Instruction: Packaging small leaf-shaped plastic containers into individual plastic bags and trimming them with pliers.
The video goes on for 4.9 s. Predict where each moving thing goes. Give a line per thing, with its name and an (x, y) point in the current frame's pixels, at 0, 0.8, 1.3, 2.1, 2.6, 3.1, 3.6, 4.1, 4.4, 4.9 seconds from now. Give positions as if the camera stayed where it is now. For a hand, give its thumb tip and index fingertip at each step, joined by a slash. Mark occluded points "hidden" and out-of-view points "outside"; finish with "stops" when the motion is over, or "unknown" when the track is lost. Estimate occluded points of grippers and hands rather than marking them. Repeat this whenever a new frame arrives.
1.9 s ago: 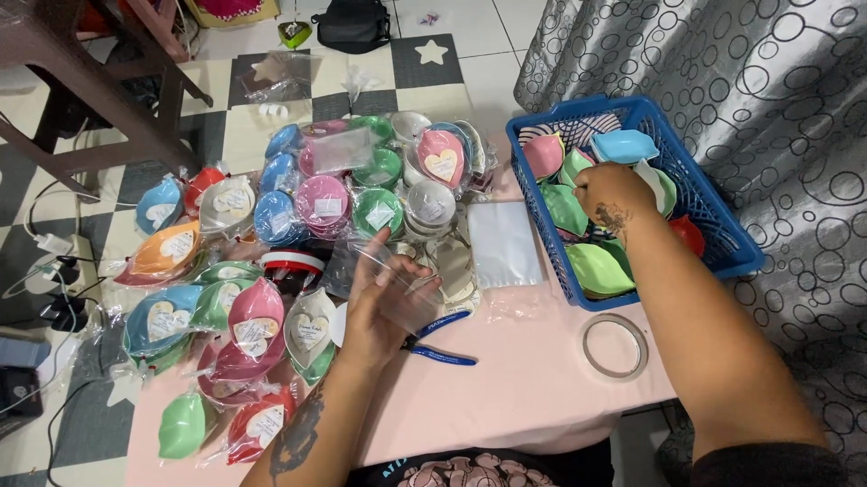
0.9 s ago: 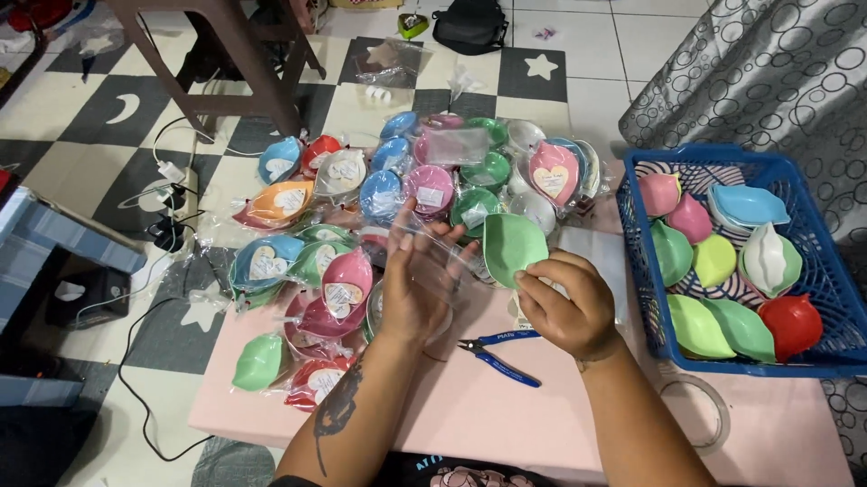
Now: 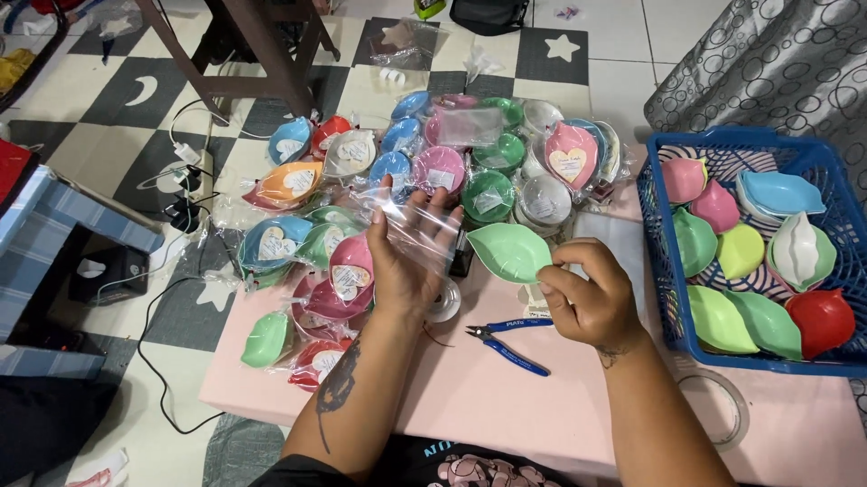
light green leaf-shaped dish: (511, 252) (526, 224) (539, 219) (523, 233) (511, 242) (494, 239) (485, 241) (514, 235) (520, 240) (510, 240)
clear plastic bag: (417, 238) (455, 233) (450, 220) (459, 221) (460, 233) (484, 241) (484, 243) (507, 240) stops
left hand: (374, 211)/(387, 178) (472, 232)/(462, 208) (460, 217)/(454, 218) (483, 232)/(471, 216) (471, 230)/(479, 212) (507, 255)/(491, 233) (523, 260)/(511, 254) (502, 249)/(489, 210) (468, 224)/(486, 208) (469, 232)/(480, 220)
right hand: (545, 278)/(536, 280) (555, 251)/(553, 248) (559, 247)/(560, 250) (559, 250)/(552, 259) (551, 254)/(541, 260) (535, 256)/(530, 258) (543, 285)/(530, 238) (558, 244)/(551, 236) (569, 240)/(560, 232) (554, 248)/(560, 230)

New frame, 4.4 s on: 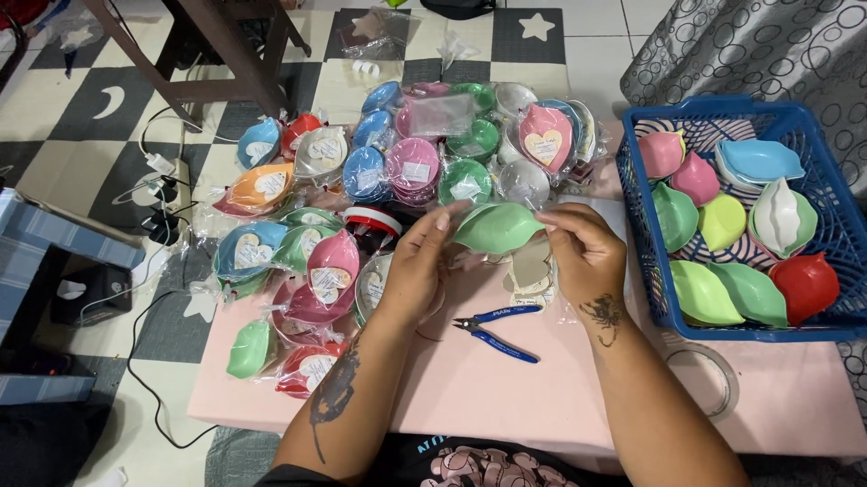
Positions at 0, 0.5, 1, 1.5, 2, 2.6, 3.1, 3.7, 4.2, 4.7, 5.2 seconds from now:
light green leaf-shaped dish: (497, 229) (489, 229) (493, 239) (494, 251) (506, 262) (505, 302) (494, 278) (477, 251) (482, 263) stops
clear plastic bag: (492, 233) (488, 235) (493, 243) (497, 254) (509, 261) (508, 292) (505, 269) (487, 245) (491, 254) stops
left hand: (443, 216)/(462, 198) (448, 224)/(458, 211) (460, 233)/(471, 211) (472, 242)/(480, 214) (478, 253)/(487, 223) (491, 267)/(509, 265) (484, 251)/(500, 234) (455, 228)/(468, 202) (465, 236)/(480, 213) stops
right hand: (547, 225)/(537, 217) (533, 233)/(537, 215) (540, 234)/(539, 220) (541, 228)/(530, 224) (552, 224)/(546, 223) (528, 248)/(525, 245) (571, 215)/(558, 205) (522, 282)/(530, 251) (524, 286)/(527, 249) (533, 294)/(531, 254) (539, 264)/(530, 250)

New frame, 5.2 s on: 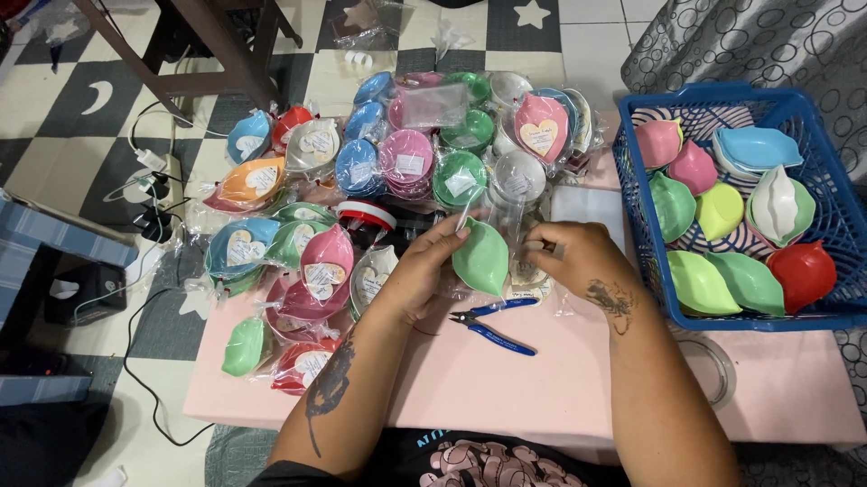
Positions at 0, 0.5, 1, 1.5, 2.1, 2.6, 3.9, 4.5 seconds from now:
light green leaf-shaped dish: (480, 258) (486, 271) (492, 286) (490, 286) (491, 285) (488, 283) (513, 252) (524, 241)
clear plastic bag: (490, 249) (499, 260) (504, 273) (502, 272) (500, 272) (496, 271) (514, 257) (522, 242)
heart-shaped paper tag: hidden (556, 193) (529, 218) (523, 237) (512, 245) (498, 257) (519, 253) hidden
left hand: (465, 231)/(481, 208) (473, 239)/(491, 222) (486, 254)/(506, 241) (480, 254)/(498, 244) (482, 252)/(495, 243) (479, 249)/(493, 237) (421, 323)/(431, 324) (437, 324)/(442, 322)
right hand: (536, 257)/(526, 242) (551, 212)/(546, 186) (542, 223)/(550, 211) (538, 231)/(544, 222) (528, 238)/(530, 232) (518, 256)/(514, 247) (525, 253)/(514, 242) (492, 286)/(482, 286)

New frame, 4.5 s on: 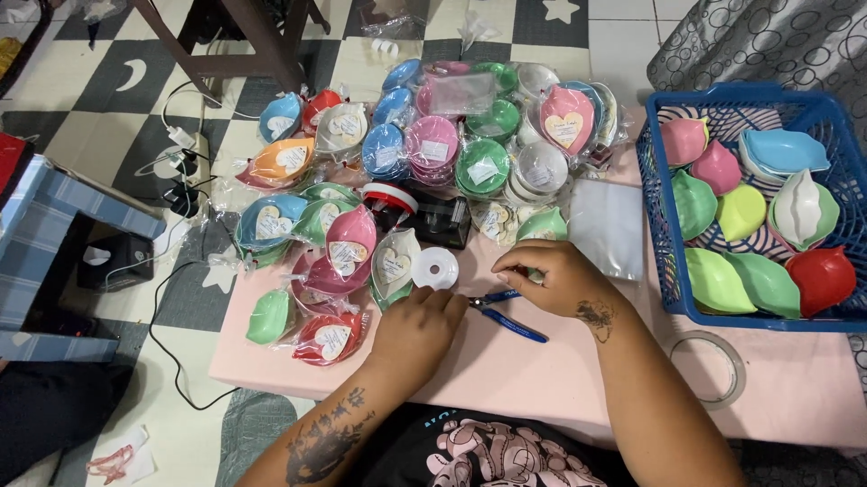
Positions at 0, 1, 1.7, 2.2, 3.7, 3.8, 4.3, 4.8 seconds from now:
blue-handled cutting pliers: (503, 310) (503, 310) (505, 307) (537, 250) (528, 265) stops
red twist tie: hidden (489, 240) (481, 247) (484, 248) (494, 261) (493, 261) (494, 262) (501, 254)
left hand: (452, 308)/(456, 307) (481, 255)/(496, 224) (477, 258)/(490, 232) (477, 265)/(491, 233) (487, 280)/(504, 245) (487, 279)/(504, 244) (486, 279)/(505, 246) (487, 282)/(503, 231)
right hand: (507, 273)/(497, 273) (517, 279)/(512, 262) (531, 336)/(515, 296) (544, 291)/(526, 246) (543, 276)/(518, 256) (542, 277)/(518, 256) (539, 276)/(517, 259) (533, 275)/(522, 261)

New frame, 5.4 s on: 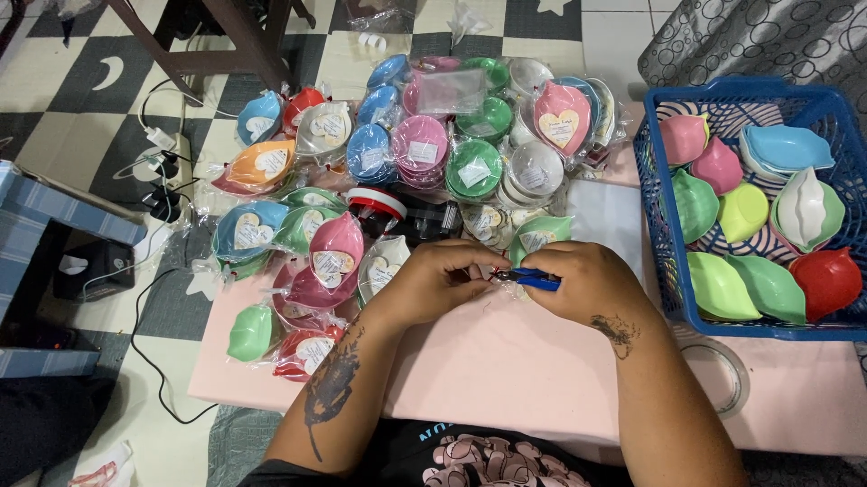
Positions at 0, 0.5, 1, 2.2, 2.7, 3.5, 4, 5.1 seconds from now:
red twist tie: (490, 273) (492, 273) (492, 274) (494, 274) (491, 271) (484, 275) (487, 265) (494, 248)
left hand: (488, 287)/(505, 263) (489, 290)/(505, 264) (488, 291)/(504, 264) (488, 289)/(507, 262) (493, 279)/(502, 256) (486, 273)/(493, 244) (485, 259)/(493, 231) (481, 264)/(482, 269)
right hand: (533, 282)/(528, 270) (531, 284)/(528, 271) (531, 280)/(532, 272) (535, 278)/(536, 275) (526, 286)/(526, 278) (521, 280)/(530, 279) (526, 275)/(534, 275) (537, 254)/(543, 267)

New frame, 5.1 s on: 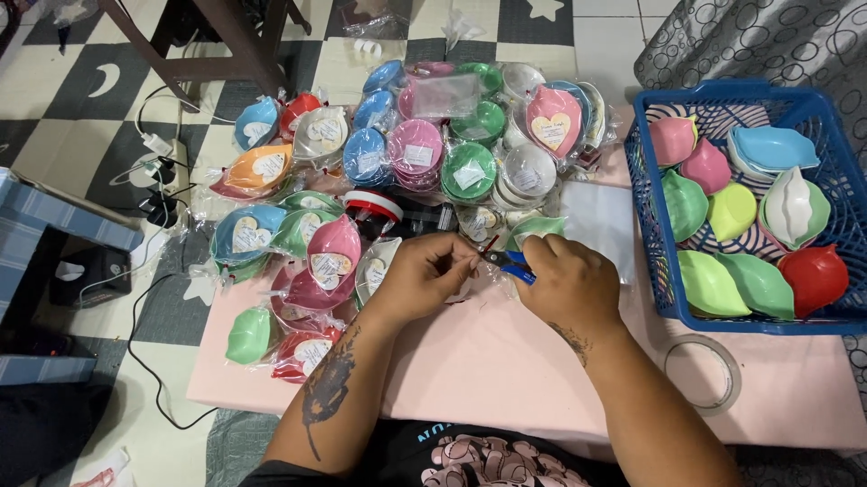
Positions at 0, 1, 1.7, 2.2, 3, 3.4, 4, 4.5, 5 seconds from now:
blue-handled cutting pliers: (511, 264) (511, 269) (510, 268) (514, 277) (514, 282) (514, 272) (512, 263) (509, 264) (509, 269)
right hand: (530, 254)/(537, 266) (508, 272)/(526, 277) (516, 265)/(525, 273) (500, 280)/(524, 292) (504, 294)/(514, 299) (505, 282)/(521, 265) (501, 274)/(508, 245) (508, 261)/(517, 250) (495, 275)/(515, 268)

